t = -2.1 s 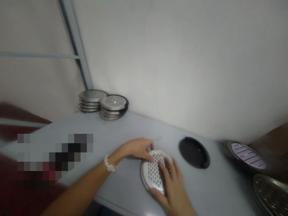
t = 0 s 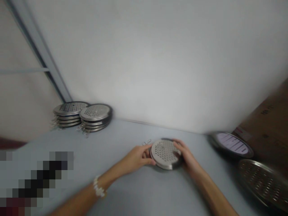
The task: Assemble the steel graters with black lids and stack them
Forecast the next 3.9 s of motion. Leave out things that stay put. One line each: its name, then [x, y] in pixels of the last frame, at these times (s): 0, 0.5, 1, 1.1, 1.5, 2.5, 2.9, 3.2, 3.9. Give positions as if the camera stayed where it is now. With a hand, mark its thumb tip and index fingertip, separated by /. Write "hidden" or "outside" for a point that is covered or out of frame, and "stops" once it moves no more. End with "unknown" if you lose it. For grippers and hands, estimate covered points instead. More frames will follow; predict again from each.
black lid with red dot: [176, 154] [166, 146] [168, 159] [167, 159] [165, 162] [165, 161] [156, 154] stops
small metal hook with ring: [147, 142] hidden hidden hidden hidden [146, 154] [149, 145] [158, 155] [166, 148]
left hand: [157, 163]/[158, 151] [152, 143]/[152, 161] [144, 150]/[148, 148] [144, 149]/[146, 150] [146, 150]/[144, 148] [142, 154]/[142, 155] [148, 146]/[148, 148] [160, 157]/[156, 154] [136, 154]/[137, 150]
right hand: [174, 140]/[172, 141] [177, 139]/[171, 141] [171, 145]/[171, 145] [170, 146]/[170, 144] [170, 148]/[170, 147] [170, 174]/[168, 148] [160, 159]/[162, 143] [160, 157]/[156, 153] [165, 149]/[160, 153]

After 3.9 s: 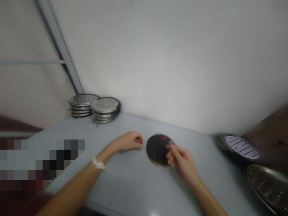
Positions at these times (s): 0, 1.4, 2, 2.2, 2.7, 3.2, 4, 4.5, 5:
small metal hook with ring: [171, 144] [167, 149] [169, 152] [169, 152] [170, 150] [170, 150] [163, 162] [171, 150] [170, 150]
left hand: [142, 147]/[142, 144] [166, 151]/[169, 151] [167, 155]/[167, 157] [167, 155]/[168, 158] [166, 156]/[168, 158] [165, 156]/[167, 158] [164, 153]/[166, 155] [168, 156]/[168, 157] [163, 155]/[166, 158]
right hand: [171, 145]/[166, 148] [167, 151]/[167, 152] [168, 150]/[167, 154] [167, 150]/[167, 157] [167, 152]/[167, 162] [167, 151]/[167, 162] [159, 160]/[160, 171] [169, 150]/[167, 159] [167, 150]/[165, 162]

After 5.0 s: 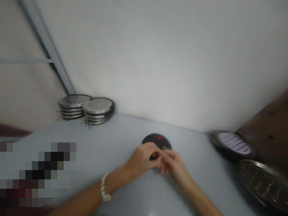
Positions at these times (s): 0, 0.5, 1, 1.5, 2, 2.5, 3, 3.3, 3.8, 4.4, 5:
right hand: [161, 150]/[160, 162] [163, 155]/[159, 157] [163, 154]/[160, 158] [162, 153]/[160, 159] [162, 157]/[166, 167] [161, 157]/[169, 168] [162, 155]/[164, 165] [162, 154]/[161, 163] stops

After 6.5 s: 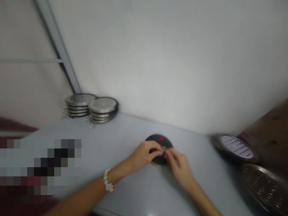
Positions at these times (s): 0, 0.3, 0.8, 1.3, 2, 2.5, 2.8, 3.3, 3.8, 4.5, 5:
small metal hook with ring: [164, 149] [163, 151] [163, 151] [161, 152] [155, 159] [156, 161] [156, 159] [161, 154] [157, 155] [157, 155] [161, 156]
left hand: [162, 153]/[164, 155] [162, 152]/[163, 155] [163, 151]/[163, 153] [161, 152]/[161, 154] [154, 158]/[154, 159] [156, 162]/[159, 157] [157, 163]/[164, 155] [160, 153]/[162, 155] [155, 152]/[157, 155] [156, 154]/[157, 157] [159, 155]/[159, 156]
right hand: [166, 152]/[165, 161] [165, 154]/[164, 163] [164, 155]/[162, 162] [162, 155]/[160, 154] [160, 162]/[156, 165] [160, 165]/[153, 166] [163, 163]/[156, 167] [163, 154]/[162, 156] [163, 157]/[158, 158] [163, 159]/[157, 160] [166, 157]/[163, 160]

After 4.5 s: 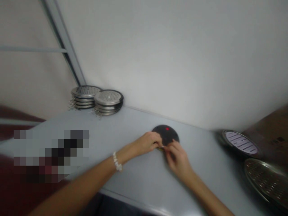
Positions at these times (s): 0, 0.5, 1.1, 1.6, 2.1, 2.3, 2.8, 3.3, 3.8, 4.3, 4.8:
round perforated steel grater: hidden hidden hidden [140, 115] [132, 114] stops
black lid with red dot: [165, 137] [165, 137] [169, 136] [148, 115] [141, 114] stops
round perforated steel grater: [240, 142] [240, 142] [240, 142] [240, 142] [240, 142] [240, 142] [241, 141] [230, 136] [220, 132] [184, 126] [164, 134]
purple perforated disc: [241, 142] [241, 142] [241, 142] [241, 142] [241, 142] [241, 142] [242, 141] [231, 137] [220, 132] [184, 126] [164, 134]
black plastic lid: hidden hidden hidden hidden hidden hidden hidden hidden hidden [196, 131] [178, 135]
left hand: [160, 146]/[162, 149] [163, 147]/[164, 147] [166, 145]/[169, 142] [136, 115]/[134, 113] [129, 115]/[124, 109] [141, 120]/[142, 117] [143, 121]/[144, 119] [143, 121]/[145, 121] [143, 121]/[145, 121] [148, 124]/[150, 124] [154, 132]/[153, 132]
right hand: [168, 151]/[162, 151] [171, 148]/[168, 152] [174, 154]/[167, 154] [179, 148]/[175, 148] [178, 147]/[174, 148] [177, 146]/[173, 145] [218, 139]/[234, 141] unknown

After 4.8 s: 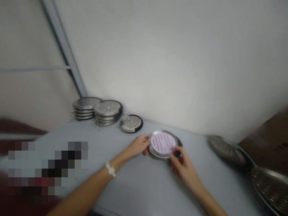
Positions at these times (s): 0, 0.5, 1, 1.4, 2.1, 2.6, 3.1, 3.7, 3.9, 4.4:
round perforated steel grater: [162, 143] [156, 148] [158, 150] [158, 151] [142, 146] [143, 149] stops
purple perforated disc: [163, 143] [156, 148] [159, 151] [159, 152] [142, 146] [140, 151] [143, 148] [179, 160] stops
plain round steel tray: [160, 155] [172, 161] stops
black plastic lid: [177, 145] [179, 147] [181, 146] [181, 143] [193, 143] [194, 142] stops
left hand: [153, 141]/[153, 141] [146, 139]/[149, 140] [148, 140]/[150, 141] [149, 141]/[152, 141] [134, 133]/[138, 135] [146, 140]/[142, 135] [146, 133]/[145, 132] [168, 147]/[167, 146] [170, 150]/[169, 149] [172, 180]/[175, 164]
right hand: [171, 153]/[172, 151] [184, 148]/[183, 145] [188, 150]/[186, 145] [185, 150]/[184, 144] [199, 151]/[201, 147] [180, 149]/[179, 143] [189, 142]/[185, 140] [193, 142]/[188, 140] [192, 142]/[187, 140] [188, 144]/[183, 143]

